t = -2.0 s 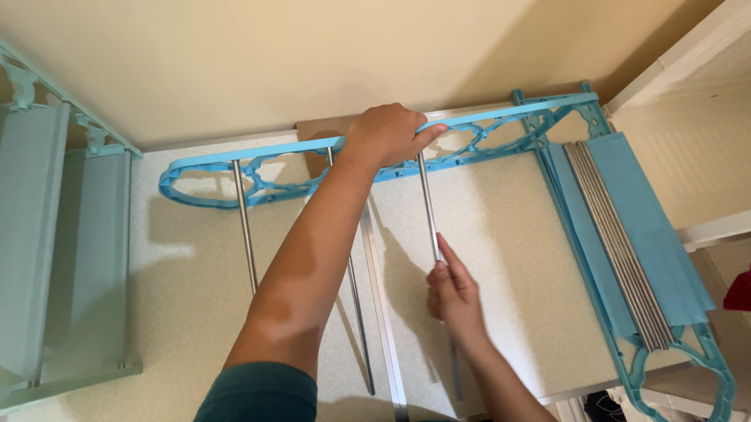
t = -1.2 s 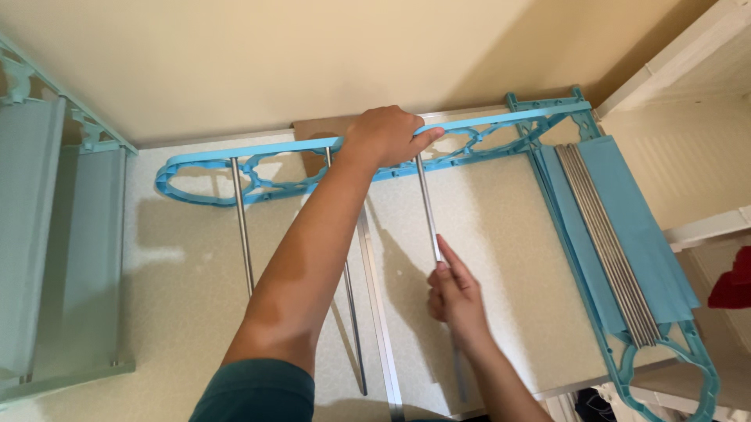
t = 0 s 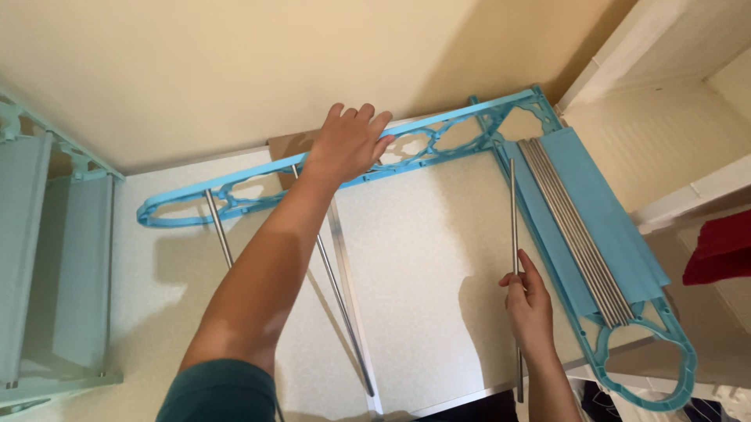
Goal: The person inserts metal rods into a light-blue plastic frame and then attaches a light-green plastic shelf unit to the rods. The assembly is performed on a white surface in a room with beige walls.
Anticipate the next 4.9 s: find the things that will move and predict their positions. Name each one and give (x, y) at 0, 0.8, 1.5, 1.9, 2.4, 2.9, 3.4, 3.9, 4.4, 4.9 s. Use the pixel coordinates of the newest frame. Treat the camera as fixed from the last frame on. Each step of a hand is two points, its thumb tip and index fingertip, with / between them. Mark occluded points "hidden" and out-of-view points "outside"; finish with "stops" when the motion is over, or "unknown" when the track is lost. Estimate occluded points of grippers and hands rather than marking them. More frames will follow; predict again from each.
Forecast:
light-blue plastic side frame: (352, 162) (355, 176) (351, 175) (354, 166) (333, 160) (338, 151) (343, 153) (342, 154) (342, 155) (354, 155)
silver metal rod: (516, 275) (588, 237) (560, 227) hidden hidden hidden hidden hidden hidden hidden
silver metal rod: (331, 275) (331, 275) (331, 275) (331, 275) (325, 283) (327, 279) (316, 281) (311, 281) (306, 280) (305, 273)
left hand: (390, 137)/(383, 118) (399, 153)/(423, 137) (406, 186)/(421, 159) (376, 228)/(371, 199) (297, 212)/(300, 201) (301, 202)/(320, 197) (296, 207)/(317, 200) (297, 210)/(314, 201) (294, 204)/(314, 200) (295, 200)/(315, 195)
right hand: (512, 282)/(520, 252) (589, 278)/(598, 256) (552, 234)/(554, 216) (484, 243)/(483, 225) (318, 177)/(316, 151) (250, 150)/(276, 157) (240, 144)/(280, 166) (241, 140)/(280, 165) (251, 144)/(266, 149) (297, 153)/(317, 152)

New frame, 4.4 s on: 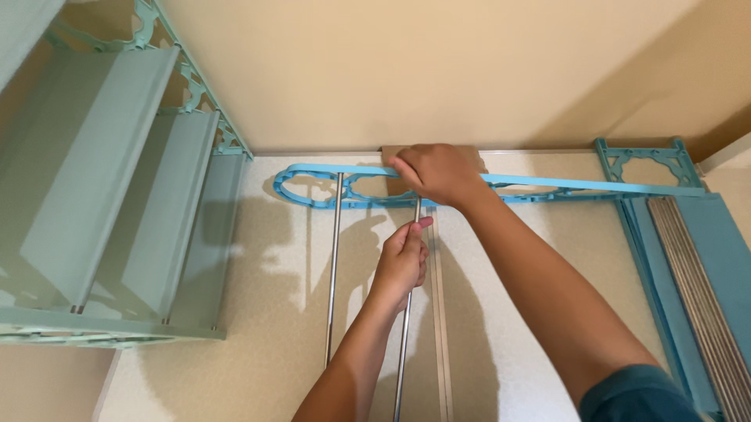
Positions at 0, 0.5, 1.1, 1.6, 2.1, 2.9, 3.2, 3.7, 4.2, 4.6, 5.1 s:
silver metal rod: (408, 302) (407, 294) (411, 291) (402, 295) (393, 294) (421, 296) (401, 295) (403, 297) (409, 295) (422, 295) (423, 296)
right hand: (393, 161)/(399, 166) (430, 175)/(445, 175) (427, 172)/(436, 175) (427, 173)/(435, 177) stops

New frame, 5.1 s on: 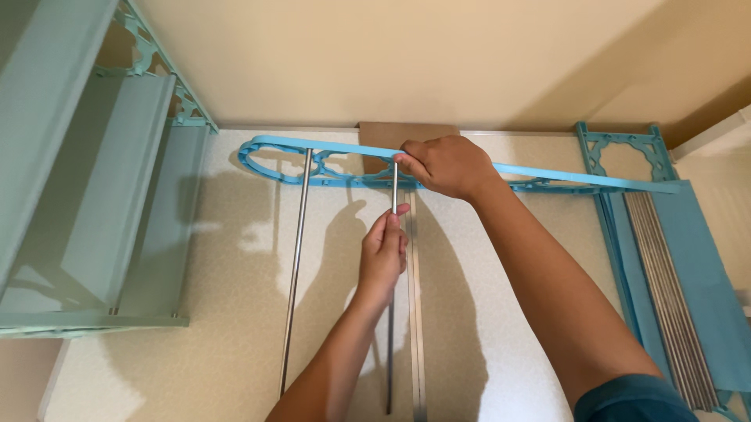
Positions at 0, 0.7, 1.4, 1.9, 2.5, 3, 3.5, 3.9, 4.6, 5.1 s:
light-blue plastic side frame: (455, 175) (459, 173) (462, 172) (464, 179) (461, 187) (444, 201) stops
silver metal rod: (392, 281) (378, 288) (380, 289) (383, 294) (385, 296) (411, 299) (508, 280) (707, 335) outside (744, 339)
left hand: (394, 216)/(410, 209) (384, 225)/(401, 220) (373, 234)/(387, 216) (378, 238)/(387, 221) (384, 236)/(390, 219) (417, 245)/(419, 222) (522, 246)/(516, 211) (590, 318)/(589, 295) (606, 351)/(607, 344) (607, 353)/(612, 348)
right hand: (396, 156)/(408, 162) (401, 153)/(415, 161) (408, 165)/(407, 148) (417, 174)/(405, 148) (430, 194)/(418, 161) (454, 248)/(469, 216) (496, 338)/(492, 313) (681, 390)/(677, 358) outside outside

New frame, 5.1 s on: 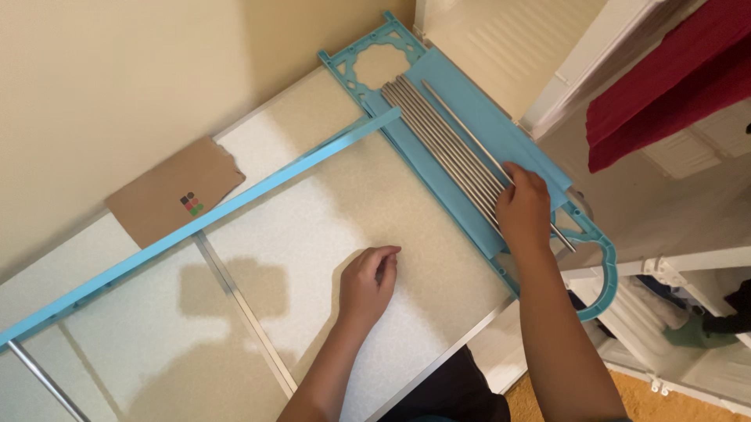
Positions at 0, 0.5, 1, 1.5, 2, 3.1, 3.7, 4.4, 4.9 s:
light-blue plastic side frame: (223, 211) (223, 211) (223, 211) (223, 211) (223, 211) (196, 194) (203, 175) stops
silver metal rod: (498, 165) (480, 158) (478, 153) hidden hidden hidden hidden hidden hidden
silver metal rod: (61, 396) (61, 396) (61, 396) (61, 396) (61, 396) outside outside (84, 419) outside
left hand: (393, 258)/(396, 250) (394, 257)/(397, 250) (395, 261)/(399, 254) (388, 257)/(390, 245) (363, 276)/(363, 252) (37, 393)/(56, 359) stops
right hand: (512, 187)/(507, 164) (504, 199)/(501, 178) (496, 200)/(491, 174) (423, 248)/(415, 228) (376, 274)/(370, 248) outside outside outside outside

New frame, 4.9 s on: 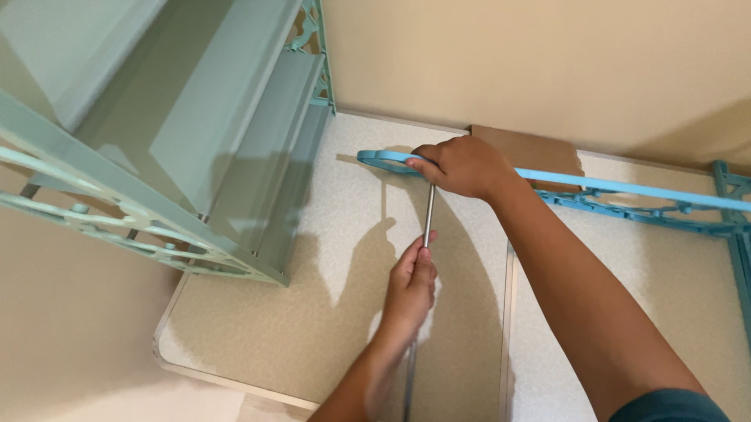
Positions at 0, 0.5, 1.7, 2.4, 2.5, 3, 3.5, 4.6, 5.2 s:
silver metal rod: (419, 293) (405, 291) (413, 293) (414, 289) (408, 290) (411, 292) (411, 295) (394, 288) (388, 284)
left hand: (428, 250)/(437, 234) (420, 246)/(431, 235) (424, 239)/(438, 231) (426, 245)/(438, 236) (423, 246)/(435, 236) (423, 249)/(433, 233) (422, 248)/(431, 230) (406, 245)/(420, 231) (398, 244)/(413, 233)
right hand: (410, 162)/(420, 167) (411, 158)/(418, 162) (434, 155)/(448, 147) (441, 164)/(454, 165) (441, 164)/(456, 168) (437, 166)/(450, 168) (434, 164)/(449, 167) stops

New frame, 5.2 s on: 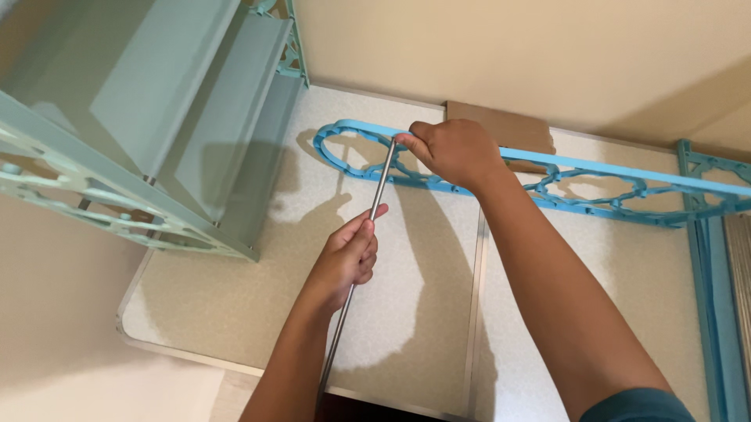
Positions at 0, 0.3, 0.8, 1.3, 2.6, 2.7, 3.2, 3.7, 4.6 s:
silver metal rod: (358, 264) (386, 271) (385, 268) (379, 269) (375, 268) (357, 266) (390, 272) (387, 270) (360, 262)
left hand: (368, 224)/(384, 213) (390, 231)/(401, 214) (388, 232)/(395, 214) (385, 228)/(394, 212) (382, 229)/(392, 212) (368, 225)/(383, 213) (392, 233)/(399, 215) (389, 233)/(398, 217) (372, 226)/(387, 213)

